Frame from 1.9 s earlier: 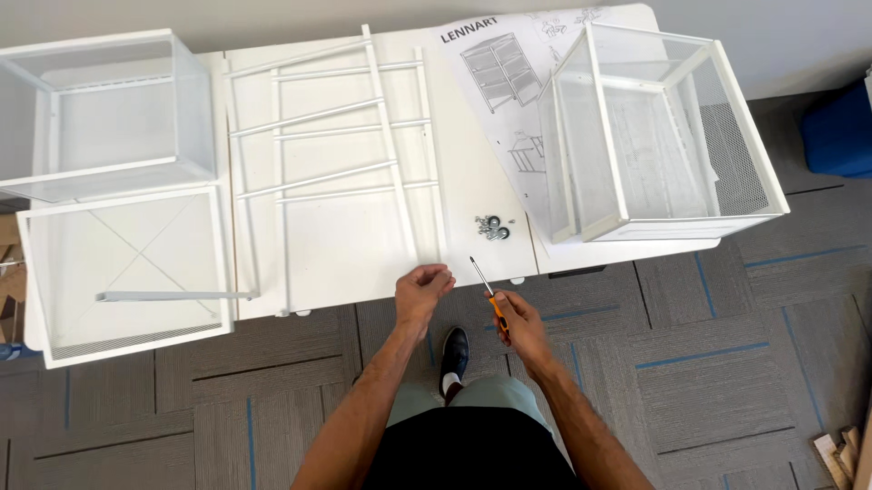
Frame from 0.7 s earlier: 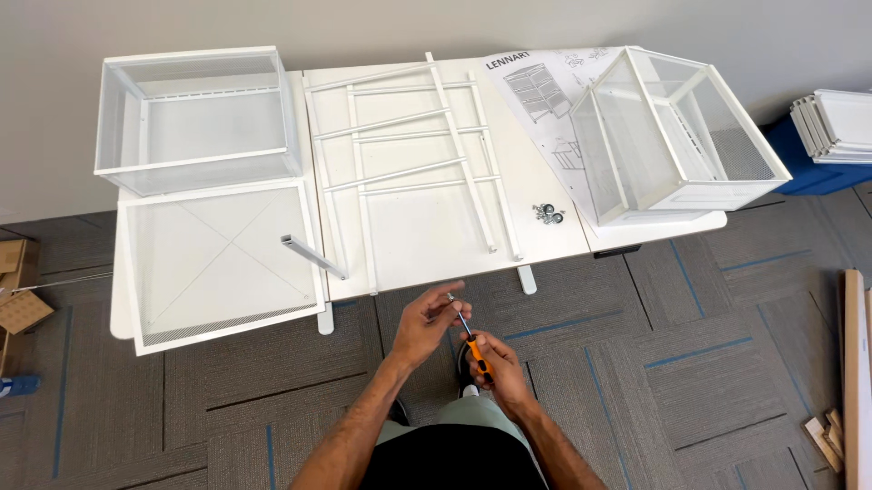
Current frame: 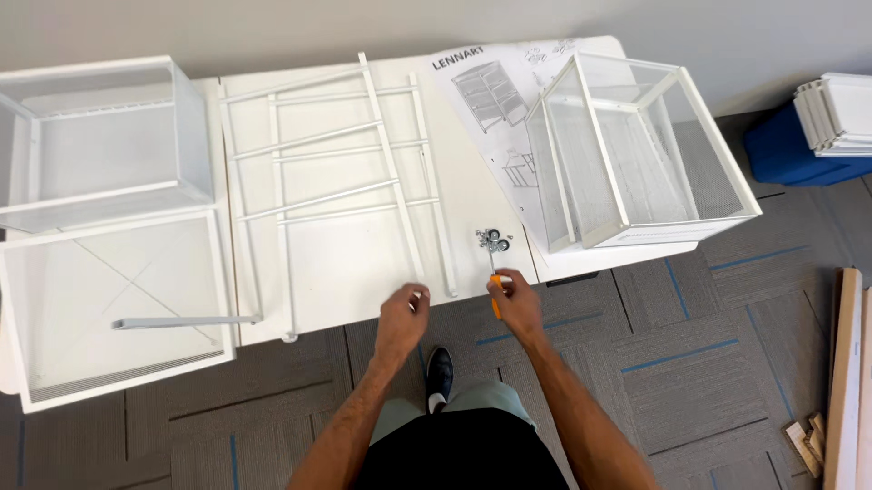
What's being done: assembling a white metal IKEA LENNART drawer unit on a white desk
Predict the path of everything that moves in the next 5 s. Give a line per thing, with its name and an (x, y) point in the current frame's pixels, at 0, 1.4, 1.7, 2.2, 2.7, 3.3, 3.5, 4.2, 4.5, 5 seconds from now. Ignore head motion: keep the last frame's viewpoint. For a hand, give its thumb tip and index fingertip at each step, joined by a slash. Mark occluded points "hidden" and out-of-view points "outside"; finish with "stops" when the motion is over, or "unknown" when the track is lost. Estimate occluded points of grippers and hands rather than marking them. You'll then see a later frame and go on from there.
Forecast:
orange-handled screwdriver: (495, 280) (478, 257) stops
white metal crossbar: hidden (439, 207) (455, 211) (471, 237) (395, 248) (389, 242) (393, 246) (380, 267) (351, 251) (379, 252)
left hand: (427, 297)/(429, 295) (437, 284)/(425, 291) (435, 281)/(423, 288) (436, 281)/(422, 286) (410, 272)/(400, 248) (398, 260)/(393, 252) (400, 264)/(395, 256) (394, 280)/(395, 271) (377, 269)/(372, 250) (391, 274)/(397, 260)
right hand: (488, 281)/(495, 272) (444, 265)/(449, 242) (448, 272)/(456, 245) (452, 290)/(463, 280) (421, 311)/(412, 282) (417, 316)/(421, 291) (417, 314)/(417, 290) stops

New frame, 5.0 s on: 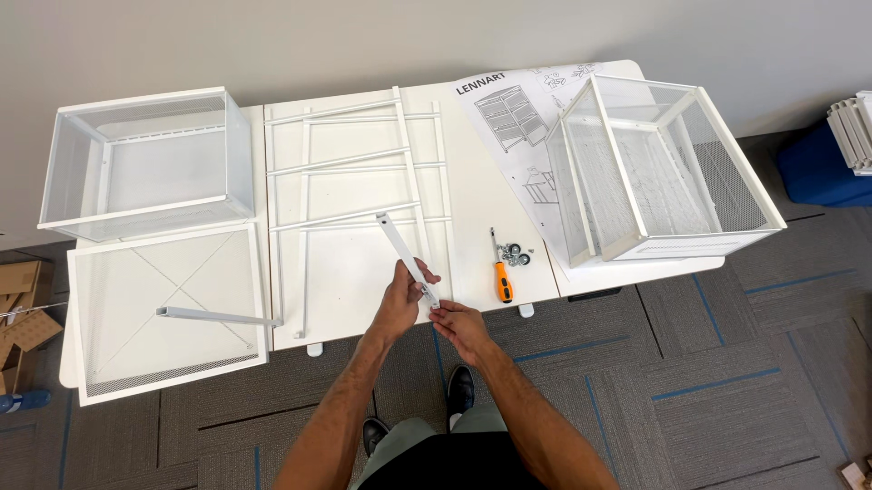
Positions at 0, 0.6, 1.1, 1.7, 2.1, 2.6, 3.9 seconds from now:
orange-handled screwdriver: (500, 271) (500, 271) (500, 271) (501, 272) (492, 336) (458, 375) (452, 349)
white metal crossbar: (407, 260) (439, 294) (437, 289) stops
left hand: (418, 281)/(424, 268) (434, 301)/(441, 299) (444, 302)/(445, 294) (419, 333)/(414, 302) (400, 358)/(395, 332) (428, 320)/(416, 287) (444, 291)/(440, 279)
right hand: (441, 320)/(438, 302) (444, 325)/(438, 301) (468, 303)/(469, 298) (497, 292)/(510, 284) (486, 361)/(496, 348) (456, 400)/(462, 380) (453, 374)/(459, 357)

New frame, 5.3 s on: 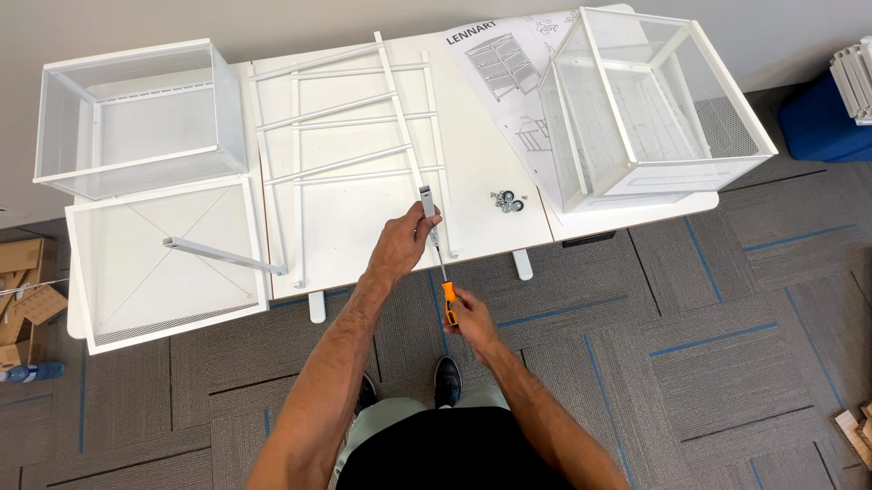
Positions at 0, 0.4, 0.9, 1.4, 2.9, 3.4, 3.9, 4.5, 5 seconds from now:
orange-handled screwdriver: (448, 287) (448, 286) (445, 294) (443, 294) (439, 299) stops
white metal crossbar: (429, 214) (430, 211) (423, 222) (422, 223) (420, 230) (418, 230) (419, 230) (421, 236) (420, 237)
left hand: (438, 214)/(435, 217) (438, 214)/(433, 218) (432, 226)/(429, 228) (433, 228)/(428, 232) (429, 232)/(427, 237) (427, 233)/(426, 237) (428, 235)/(427, 238) stops
right hand: (452, 302)/(453, 292) (445, 297)/(450, 293) (440, 303)/(443, 305) (440, 298)/(446, 305) (448, 298)/(429, 314) (443, 297)/(439, 306) (433, 301)/(432, 307) (442, 296)/(429, 308) (441, 298)/(431, 312)

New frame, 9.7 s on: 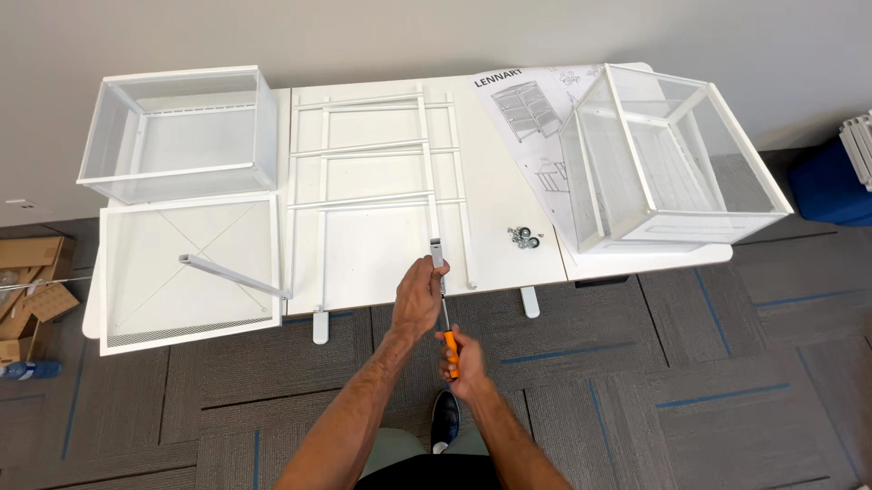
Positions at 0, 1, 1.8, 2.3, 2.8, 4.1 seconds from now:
orange-handled screwdriver: (448, 335) (449, 333) (458, 336) (318, 349) (300, 344) (296, 345)
left hand: (439, 266)/(442, 272) (433, 271)/(439, 275) (355, 323)/(360, 300) (255, 279)/(268, 268) (262, 280)/(268, 283) (257, 276)/(268, 285)
right hand: (455, 326)/(440, 336) (456, 327)/(442, 336) (460, 323)/(444, 330) (309, 356)/(317, 351) (291, 351)/(296, 351) (302, 336)/(289, 340)

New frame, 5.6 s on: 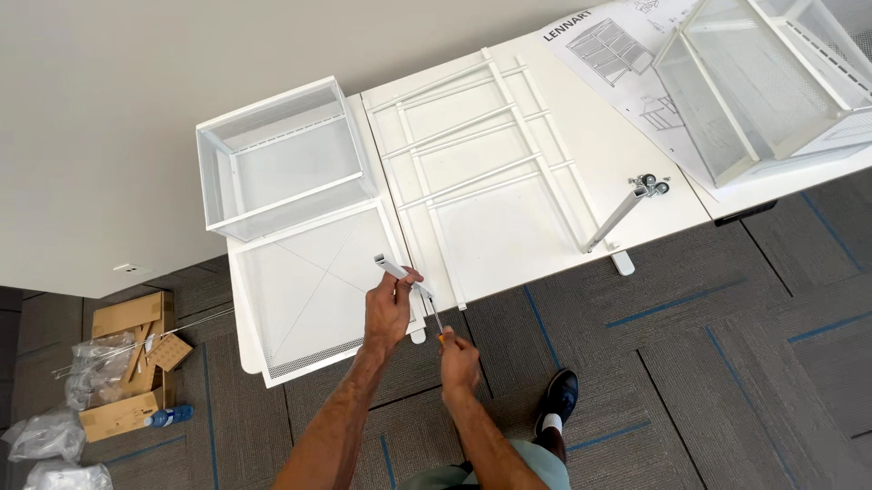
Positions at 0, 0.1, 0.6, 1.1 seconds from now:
orange-handled screwdriver: (441, 332) (443, 338) (480, 337) (673, 236)
left hand: (409, 275)/(419, 281) (408, 276)/(419, 286) (413, 275)/(424, 275) (439, 282)/(422, 261)
right hand: (448, 330)/(438, 345) (449, 331)/(436, 340) (483, 328)/(473, 343) (638, 242)/(645, 218)

